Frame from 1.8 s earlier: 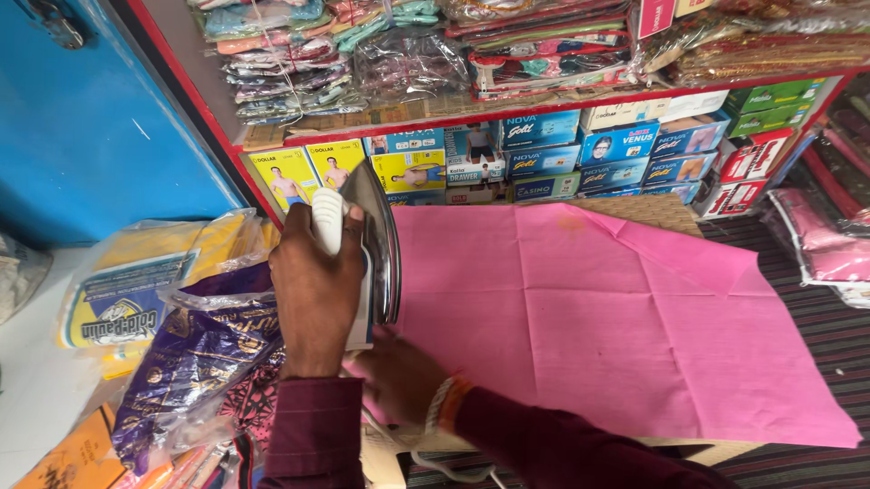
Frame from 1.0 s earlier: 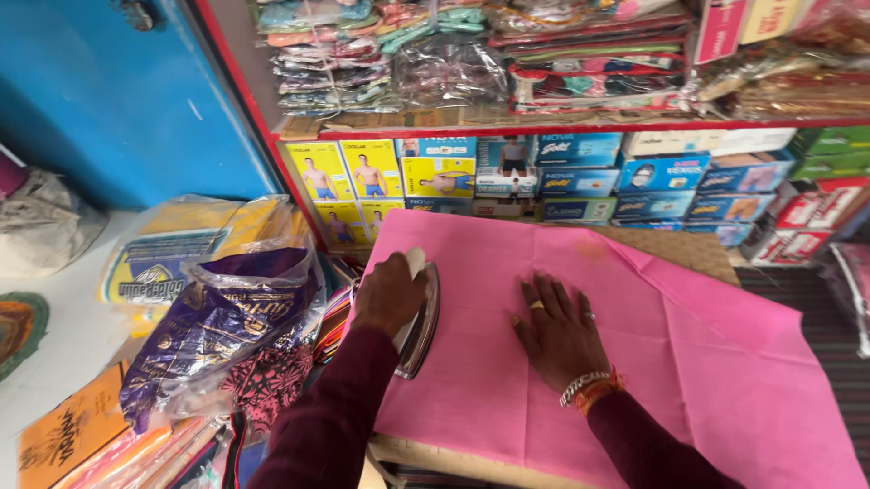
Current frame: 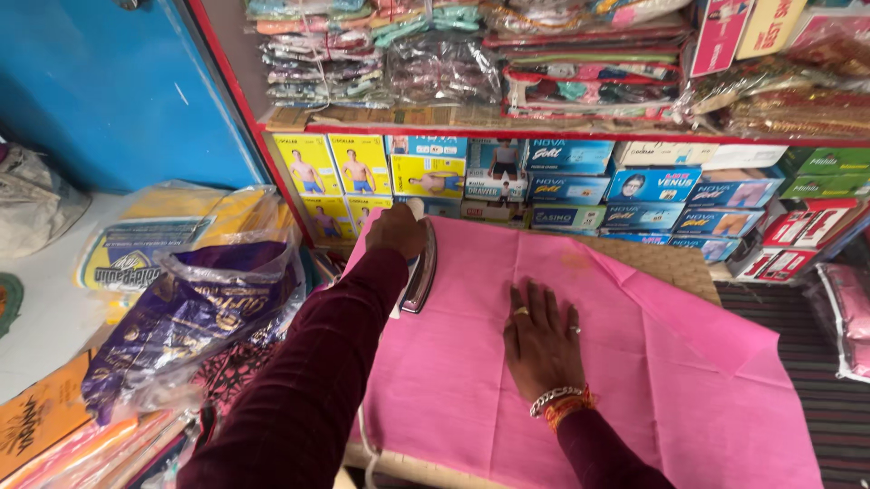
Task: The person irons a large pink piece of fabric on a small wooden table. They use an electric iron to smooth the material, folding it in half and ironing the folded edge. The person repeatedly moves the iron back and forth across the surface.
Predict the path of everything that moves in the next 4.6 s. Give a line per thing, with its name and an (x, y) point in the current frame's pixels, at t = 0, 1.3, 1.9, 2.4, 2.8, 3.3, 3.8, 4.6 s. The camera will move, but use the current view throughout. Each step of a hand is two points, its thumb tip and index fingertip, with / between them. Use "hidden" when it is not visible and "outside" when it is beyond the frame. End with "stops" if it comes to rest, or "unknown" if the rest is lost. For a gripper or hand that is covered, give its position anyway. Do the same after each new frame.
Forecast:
electric iron with white handle: (413, 259) (457, 296) (470, 293) (496, 284) (496, 299) (486, 322) (489, 347) (447, 418)
left hand: (429, 221)/(407, 219) (481, 257)/(458, 250) (494, 254)/(473, 245) (517, 248)/(497, 239) (515, 263)/(491, 256) (509, 283)/(485, 275) (523, 309)/(497, 299) (505, 433)/(496, 392)
right hand: (511, 324)/(519, 287) (510, 320)/(519, 285) (515, 318)/(533, 282) (526, 321)/(542, 289) (527, 320)/(543, 291) (535, 322)/(553, 290) (541, 321)/(559, 292) (571, 343)/(580, 310)

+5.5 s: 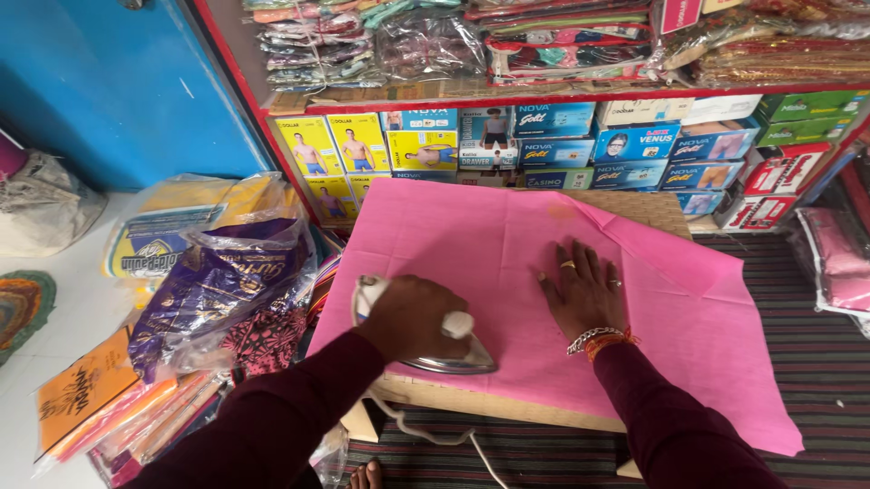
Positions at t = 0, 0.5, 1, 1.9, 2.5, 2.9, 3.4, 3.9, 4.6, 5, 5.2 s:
electric iron with white handle: (424, 336) (431, 341) (390, 327) (433, 309) (452, 303) (446, 280) (467, 258) (486, 255) (488, 273) (481, 245) (456, 284)
left hand: (466, 351)/(460, 325) (480, 354)/(466, 327) (433, 329)/(422, 298) (484, 301)/(461, 291) (498, 286)/(474, 284) (495, 254)/(469, 250) (516, 234)/(484, 232) (510, 230)/(481, 220) (509, 245)/(482, 234) (500, 211)/(471, 204) (474, 252)/(449, 239)

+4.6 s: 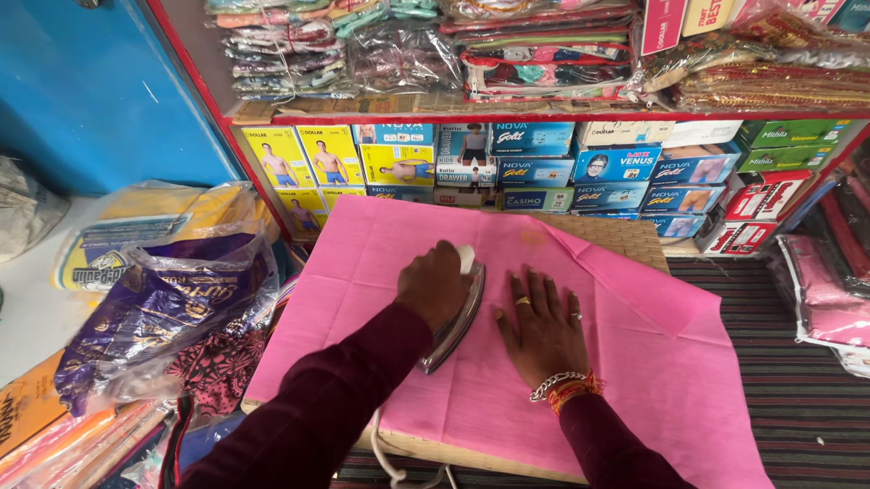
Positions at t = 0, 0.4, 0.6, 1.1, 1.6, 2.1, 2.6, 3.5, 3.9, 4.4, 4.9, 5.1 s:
electric iron with white handle: (450, 307) (445, 275) (416, 319) (405, 268) (372, 286) (348, 335) (428, 328) (432, 378) (421, 388) (418, 402) (414, 359) (435, 337)
left hand: (473, 277)/(446, 264) (465, 240)/(435, 231) (436, 284)/(409, 269) (424, 235)/(395, 227) (391, 252)/(362, 243) (373, 299)/(344, 288) (459, 302)/(436, 287) (472, 385)/(456, 356) (462, 409)/(454, 371) (459, 425)/(451, 387) (455, 339)/(431, 325) (467, 305)/(438, 297)
right hand: (498, 312)/(517, 269) (497, 312)/(515, 268) (497, 312)/(516, 270) (497, 316)/(522, 270) (496, 315)/(519, 270) (496, 316)/(518, 272) (508, 313)/(527, 272) (531, 306)/(552, 273) (531, 310)/(551, 274) (529, 306)/(556, 277) (541, 309)/(569, 275) (542, 310)/(570, 278)

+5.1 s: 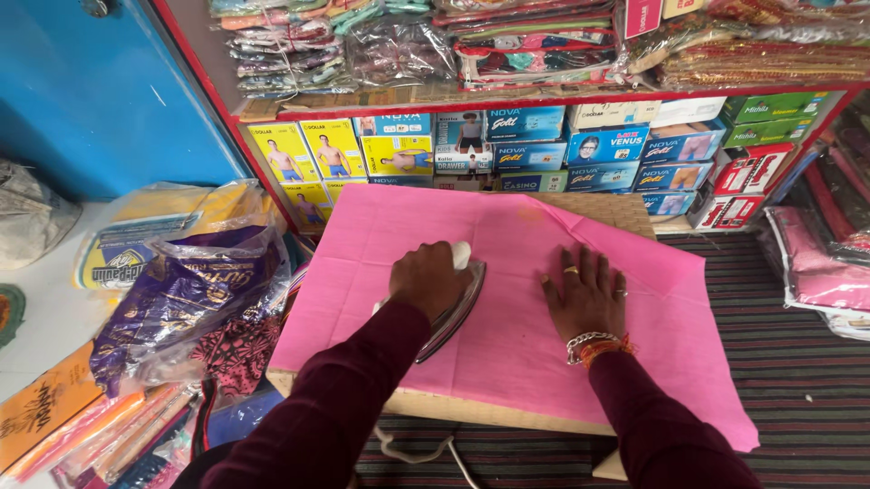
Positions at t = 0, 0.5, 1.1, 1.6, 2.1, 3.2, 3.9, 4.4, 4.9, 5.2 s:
electric iron with white handle: (443, 302) (453, 272) (460, 282) (470, 281) (462, 302) (376, 280) (333, 253) (349, 261) (390, 287) (394, 284)
pink fabric: (503, 302) (503, 302) (503, 302) (503, 302) (503, 302) (479, 296) (469, 288) (466, 283) (462, 291) (457, 291)
left hand: (471, 270)/(445, 266) (472, 238)/(449, 240) (483, 246)/(457, 245) (510, 258)/(481, 253) (502, 284)/(481, 272) (392, 246)/(367, 246) (342, 214)/(317, 221) (362, 226)/(340, 227) (413, 257)/(389, 252) (415, 255)/(394, 252)
right hand: (541, 277)/(566, 247) (544, 278)/(568, 246) (546, 278)/(569, 245) (547, 278)/(568, 247) (547, 278)/(567, 245) (429, 396)/(407, 352) (359, 353)/(347, 333) (439, 300)/(431, 283) (551, 259)/(558, 245) (591, 223)/(602, 216)

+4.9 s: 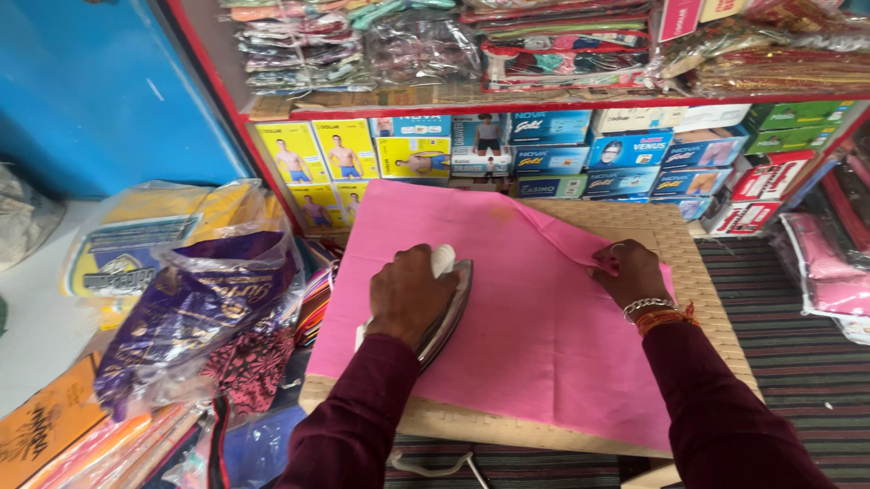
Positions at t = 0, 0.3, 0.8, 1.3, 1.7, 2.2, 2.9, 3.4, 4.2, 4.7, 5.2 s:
electric iron with white handle: (432, 307) (436, 303) (438, 305) (430, 297) (421, 317) (439, 311) (472, 298) (488, 301) (537, 306) (547, 315) (548, 345)
left hand: (458, 274)/(429, 268) (459, 273)/(434, 268) (463, 274)/(434, 271) (454, 262)/(427, 265) (441, 276)/(411, 278) (458, 270)/(430, 274) (487, 263)/(463, 263) (507, 267)/(481, 266) (561, 270)/(533, 267) (592, 294)/(562, 285) (592, 353)/(571, 323)
right hand: (588, 272)/(596, 258) (636, 236)/(649, 230) (573, 258)/(592, 240) (539, 277)/(555, 238) (569, 275)/(589, 238) (582, 299)/(595, 256) (588, 313)/(597, 264) (605, 318)/(610, 269) (606, 318)/(612, 269) (621, 309)/(623, 268) (632, 306)/(634, 266)

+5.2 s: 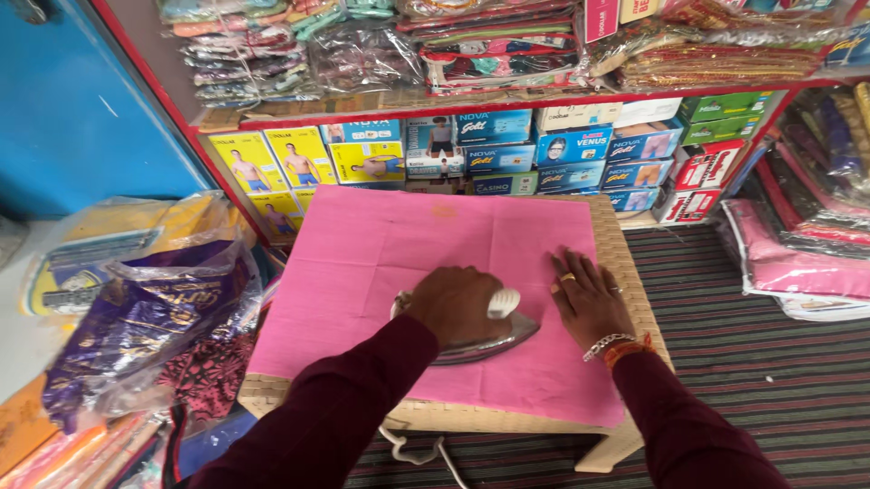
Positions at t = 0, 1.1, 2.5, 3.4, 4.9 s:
electric iron with white handle: (468, 325) (458, 365) (467, 279) (458, 288) (483, 292)
left hand: (504, 329)/(489, 304) (494, 380)/(487, 350) (489, 241)/(459, 232) (477, 243)/(447, 241) (505, 258)/(481, 251)
right hand: (555, 287)/(557, 251) (555, 286)/(558, 251) (555, 284)/(559, 252) (501, 272)/(510, 238) (556, 257)/(555, 233)

